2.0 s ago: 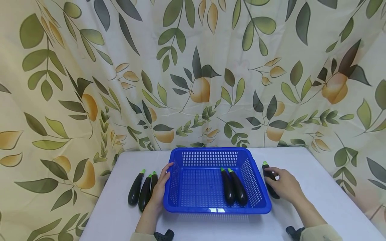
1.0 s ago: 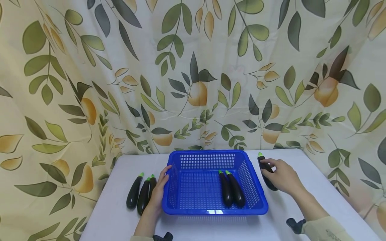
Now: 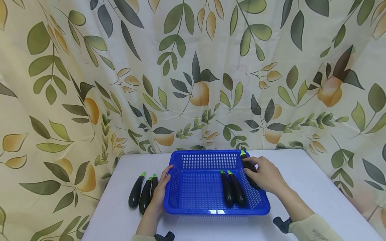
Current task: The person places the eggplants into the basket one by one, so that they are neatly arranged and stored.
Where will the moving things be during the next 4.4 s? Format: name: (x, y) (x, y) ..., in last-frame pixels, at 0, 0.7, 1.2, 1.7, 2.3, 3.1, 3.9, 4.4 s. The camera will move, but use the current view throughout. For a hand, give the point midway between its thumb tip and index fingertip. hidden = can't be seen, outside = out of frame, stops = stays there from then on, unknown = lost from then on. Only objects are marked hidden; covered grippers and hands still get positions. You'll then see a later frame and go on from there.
dark purple eggplant: (250, 171) (234, 176) (228, 179) (223, 181) (218, 182) (215, 183) (216, 185) (216, 187)
right hand: (251, 165) (235, 170) (229, 173) (224, 176) (219, 179) (217, 181) (217, 182) (218, 184)

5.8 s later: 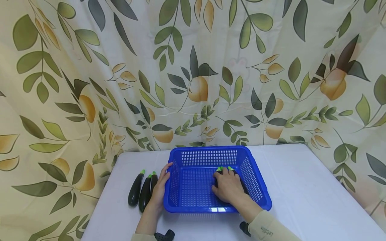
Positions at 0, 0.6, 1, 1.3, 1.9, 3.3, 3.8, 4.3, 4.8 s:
left hand: (177, 167) (177, 167) (177, 167) (177, 167) (177, 167) (177, 166) (176, 167) (177, 167) (169, 167)
right hand: (220, 181) (221, 177) (224, 174) (229, 171) (246, 165) (260, 165) stops

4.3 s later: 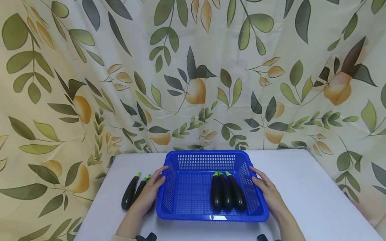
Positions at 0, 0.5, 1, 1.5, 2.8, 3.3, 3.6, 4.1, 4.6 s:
dark purple eggplant: (130, 193) (130, 193) (130, 193) (130, 193) (128, 189) (135, 182) (142, 178) (156, 178) (166, 177)
left hand: (173, 171) (164, 170) (149, 172) (143, 181) (142, 180) (148, 172) (156, 170) (170, 168) (179, 169)

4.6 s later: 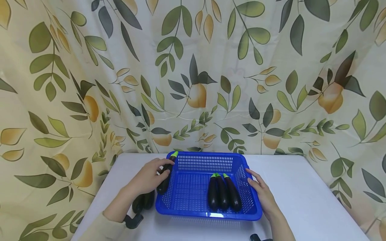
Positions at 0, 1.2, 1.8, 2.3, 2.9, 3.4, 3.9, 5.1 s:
dark purple eggplant: (166, 174) (186, 180) (194, 185) (199, 188) (200, 190) (200, 191) stops
left hand: (179, 167) (199, 176) (206, 183) (211, 186) (212, 186) (212, 186) (214, 186) (206, 175)

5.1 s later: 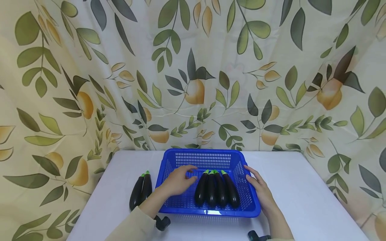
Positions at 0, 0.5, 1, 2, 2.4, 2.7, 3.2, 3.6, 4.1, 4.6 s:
left hand: (204, 173) (194, 169) (176, 163) (154, 170) (151, 175) (150, 179) (149, 183) (149, 184) (148, 184) (146, 181)

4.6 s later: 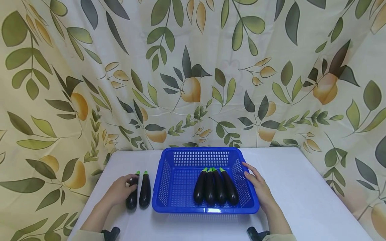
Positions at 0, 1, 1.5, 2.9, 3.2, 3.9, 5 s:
dark purple eggplant: (132, 192) (136, 183) (142, 178) (161, 173) (164, 174) (173, 177) (182, 181)
left hand: (145, 181) (150, 172) (155, 167) (175, 162) (178, 162) (186, 168) (195, 175)

